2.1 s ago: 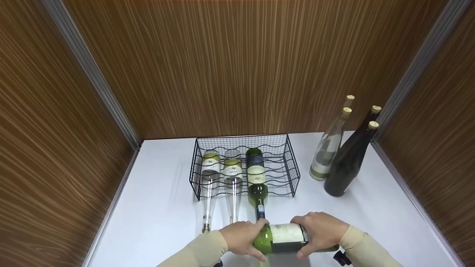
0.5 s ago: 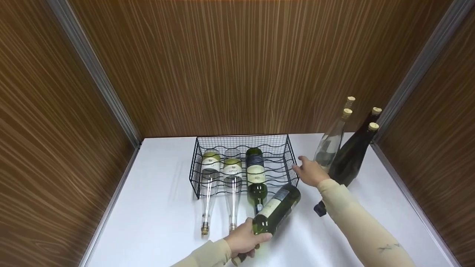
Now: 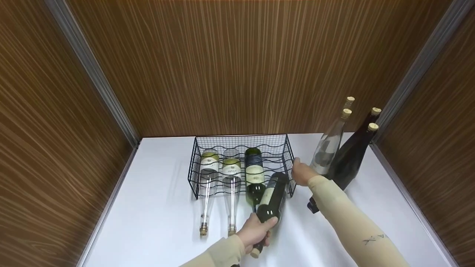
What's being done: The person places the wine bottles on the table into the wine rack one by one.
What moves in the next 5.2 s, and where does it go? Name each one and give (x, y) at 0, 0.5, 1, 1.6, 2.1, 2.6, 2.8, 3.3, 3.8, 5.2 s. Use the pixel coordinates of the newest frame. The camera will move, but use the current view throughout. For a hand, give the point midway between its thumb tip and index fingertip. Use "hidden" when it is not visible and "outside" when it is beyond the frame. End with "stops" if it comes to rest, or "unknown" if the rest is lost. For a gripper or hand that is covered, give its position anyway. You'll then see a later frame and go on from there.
green wine bottle with cream and dark label: (271, 203) (276, 189) (276, 183) (278, 178) stops
left hand: (275, 217) (284, 200) (283, 194) (292, 190) (289, 203) (291, 211) (291, 210) (292, 211) (292, 210) (287, 215)

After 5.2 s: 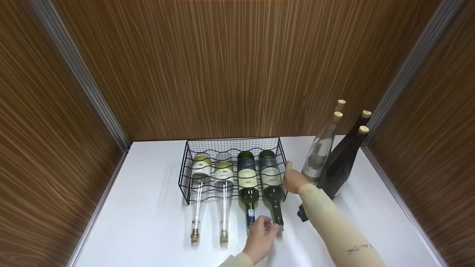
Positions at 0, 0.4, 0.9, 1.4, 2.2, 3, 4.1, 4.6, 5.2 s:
left hand: (279, 219) (245, 186) (190, 160) (190, 162) (191, 165) stops
right hand: (291, 169) (291, 168) (291, 169) (291, 169) (290, 168) (289, 168) (326, 199) (336, 183) (333, 181)

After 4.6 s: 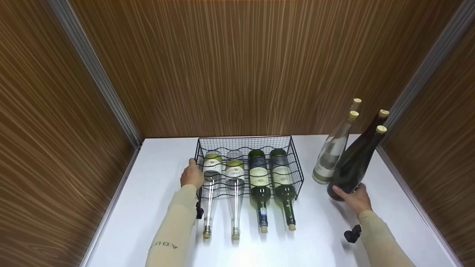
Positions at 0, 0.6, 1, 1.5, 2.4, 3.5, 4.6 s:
tall dark tapered wine bottle: (353, 168) (351, 169) (350, 170) (349, 172) (343, 173) (326, 169) (307, 174)
left hand: (203, 164) (202, 164) (201, 163) (200, 161) (202, 152) (215, 151) (241, 159)
right hand: (350, 183) (346, 181) (344, 182) (344, 184) (338, 182) (329, 183) (324, 182)

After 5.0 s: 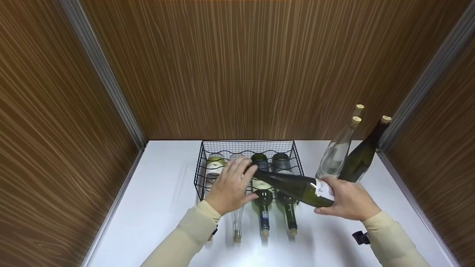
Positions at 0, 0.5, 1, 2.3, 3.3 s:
tall dark tapered wine bottle: (300, 188) (284, 210) (281, 217) (275, 207) (247, 168)
left hand: (260, 179) (266, 205) (265, 218) (260, 211) (240, 193)
right hand: (320, 195) (312, 213) (308, 219) (303, 202) (305, 162)

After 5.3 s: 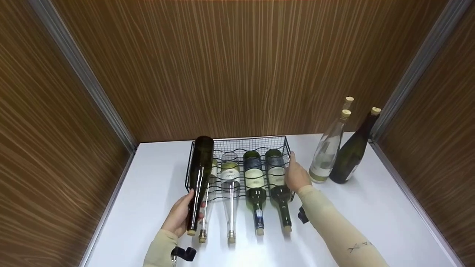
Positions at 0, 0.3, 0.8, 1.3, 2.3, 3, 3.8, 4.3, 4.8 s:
left hand: (201, 192) (200, 199) (203, 202) (203, 202) (204, 202) (202, 202) (203, 201) (203, 201) (197, 200)

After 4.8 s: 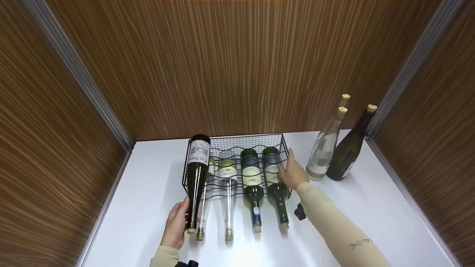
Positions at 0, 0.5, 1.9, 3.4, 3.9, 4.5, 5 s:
tall dark tapered wine bottle: (348, 150) (348, 150) (348, 150) (355, 162) (349, 169) (336, 172) (336, 172)
left hand: (194, 198) (180, 190) (190, 163) (193, 168) stops
right hand: (289, 155) (317, 145) (363, 140) (360, 155) (354, 163) (340, 167) (335, 175)

